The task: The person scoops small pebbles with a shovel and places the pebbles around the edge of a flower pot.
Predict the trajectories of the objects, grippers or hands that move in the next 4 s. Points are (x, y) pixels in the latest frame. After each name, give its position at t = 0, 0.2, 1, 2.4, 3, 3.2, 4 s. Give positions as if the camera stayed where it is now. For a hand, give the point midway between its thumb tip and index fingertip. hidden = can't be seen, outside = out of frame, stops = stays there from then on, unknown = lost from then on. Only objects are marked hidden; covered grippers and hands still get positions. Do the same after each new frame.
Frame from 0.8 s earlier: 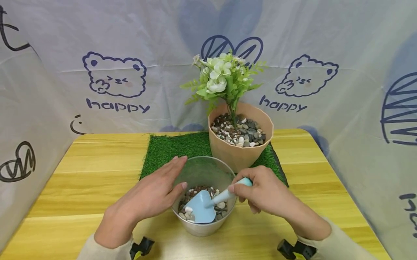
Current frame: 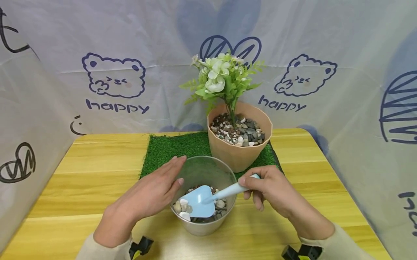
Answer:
small light blue shovel: (212, 199) (214, 197) (271, 126) (294, 130) (284, 182) (273, 185) (256, 197)
scoopful of small pebbles: (182, 207) (184, 205) (241, 120) hidden hidden hidden hidden
right hand: (236, 181) (238, 179) (293, 123) (311, 140) (299, 180) (287, 183) (260, 214)

